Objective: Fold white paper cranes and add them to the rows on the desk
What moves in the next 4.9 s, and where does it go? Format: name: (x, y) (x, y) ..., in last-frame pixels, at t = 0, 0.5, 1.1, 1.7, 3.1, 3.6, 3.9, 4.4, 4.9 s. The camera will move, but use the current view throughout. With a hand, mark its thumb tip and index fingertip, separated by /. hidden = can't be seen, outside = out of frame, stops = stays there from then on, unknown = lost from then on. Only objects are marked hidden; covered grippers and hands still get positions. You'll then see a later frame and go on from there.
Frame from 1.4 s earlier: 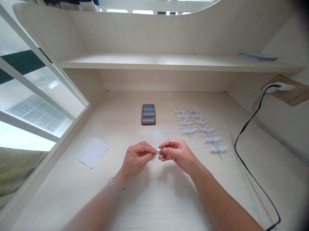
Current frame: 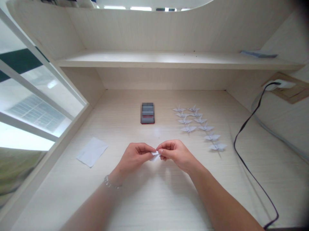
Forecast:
partly folded white paper: (155, 155) (154, 152) (152, 152) (152, 155) (151, 149) stops
left hand: (155, 154)/(157, 153) (152, 147)/(155, 144) (151, 147)/(153, 144) (152, 152)/(153, 150) (152, 147)/(151, 141) (152, 148)/(150, 142) (152, 147)/(149, 142) stops
right hand: (158, 151)/(157, 152) (159, 149)/(156, 149) (155, 151)/(154, 151) (154, 152)/(154, 153) (155, 149)/(155, 152) (155, 148)/(156, 152) (158, 144)/(158, 150) (159, 143)/(158, 149) (158, 145)/(157, 151)

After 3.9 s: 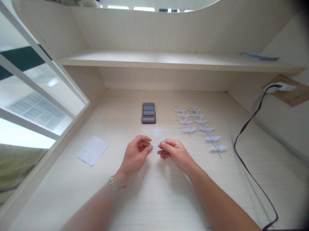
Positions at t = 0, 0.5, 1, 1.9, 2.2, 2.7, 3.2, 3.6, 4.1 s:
left hand: (154, 147)/(151, 142) (152, 146)/(150, 141) (152, 146)/(150, 141) (156, 147)/(156, 149) (155, 147)/(155, 146) (154, 146)/(154, 144) (157, 150)/(157, 152) (152, 146)/(152, 146) (152, 145)/(152, 145)
right hand: (160, 143)/(159, 150) (161, 143)/(160, 149) (159, 145)/(159, 151) (159, 148)/(157, 152) (160, 147)/(158, 151) (160, 147)/(157, 150) (161, 152)/(160, 155) (165, 149)/(162, 150) (163, 147)/(161, 148)

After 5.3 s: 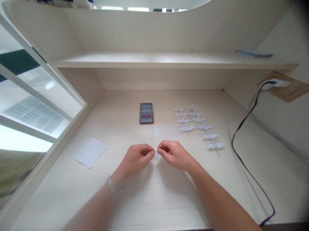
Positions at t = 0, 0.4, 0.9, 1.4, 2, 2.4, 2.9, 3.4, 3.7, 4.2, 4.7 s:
partly folded white paper: (156, 155) (156, 156) (156, 156) (155, 147) (155, 152) (155, 153) (155, 151) (155, 148) (155, 147) (154, 143) (153, 144)
left hand: (153, 153)/(155, 155) (150, 155)/(155, 158) (152, 154)/(155, 156) (153, 148)/(154, 148) (152, 150)/(153, 153) (153, 151)/(153, 153) (151, 149)/(152, 151) (153, 152)/(155, 146) (154, 152)/(156, 145) (151, 145)/(153, 145) (152, 145)/(153, 144)
right hand: (160, 151)/(160, 155) (162, 150)/(162, 154) (160, 152)/(159, 155) (160, 145)/(158, 148) (164, 152)/(162, 155) (165, 152)/(162, 155) (165, 150)/(162, 153) (159, 145)/(159, 148) (159, 142)/(158, 145) (152, 150)/(156, 135) (158, 142)/(154, 141)

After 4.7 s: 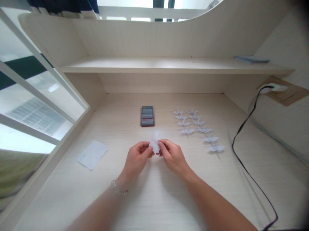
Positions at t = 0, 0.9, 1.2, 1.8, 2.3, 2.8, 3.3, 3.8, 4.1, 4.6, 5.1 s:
partly folded white paper: (154, 146) (155, 149) (156, 150) (153, 147) (155, 152) (152, 153) (151, 152) (151, 151) (154, 153) (151, 151) (152, 147)
left hand: (153, 147)/(154, 146) (153, 148)/(153, 141) (152, 146)/(152, 146) (152, 149)/(151, 139) (157, 155)/(155, 148) (153, 154)/(154, 149) (153, 150)/(153, 148) (153, 148)/(154, 147) (153, 152)/(155, 152) (150, 151)/(154, 149) (154, 150)/(155, 143)
right hand: (159, 144)/(155, 144) (159, 146)/(155, 147) (159, 146)/(154, 146) (160, 144)/(157, 142) (158, 147)/(157, 146) (157, 150)/(155, 148) (157, 148)/(156, 149) (159, 145)/(157, 144) (158, 150)/(154, 150) (159, 146)/(155, 143) (158, 148)/(153, 146)

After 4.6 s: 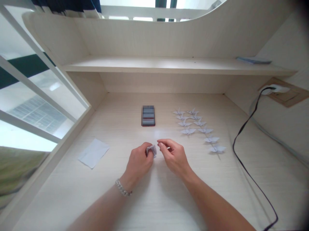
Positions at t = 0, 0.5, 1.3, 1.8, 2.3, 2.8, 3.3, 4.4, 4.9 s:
partly folded white paper: (152, 151) (153, 146) (151, 151) (154, 153) (156, 154) (156, 154) (157, 157) (156, 151) (154, 149)
left hand: (151, 150)/(155, 149) (155, 149)/(156, 142) (154, 147)/(153, 144) (158, 149)/(159, 147) (157, 150)/(159, 146) (158, 150)/(160, 149) (159, 155)/(160, 158) (156, 152)/(157, 146) (156, 151)/(154, 147)
right hand: (160, 146)/(156, 143) (159, 148)/(154, 145) (158, 148)/(153, 147) (157, 150)/(154, 148) (158, 150)/(154, 147) (158, 150)/(155, 149) (158, 148)/(156, 148) stops

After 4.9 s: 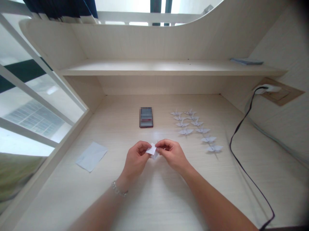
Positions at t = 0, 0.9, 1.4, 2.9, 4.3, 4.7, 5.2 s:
left hand: (154, 152)/(152, 148) (155, 149)/(156, 150) (158, 158)/(155, 148) (156, 152)/(153, 145) (152, 149)/(149, 145) stops
right hand: (156, 149)/(155, 147) (156, 149)/(154, 149) (157, 149)/(156, 148) (156, 148)/(157, 142) (152, 152)/(152, 145) (153, 151)/(152, 144) (151, 155)/(151, 142)

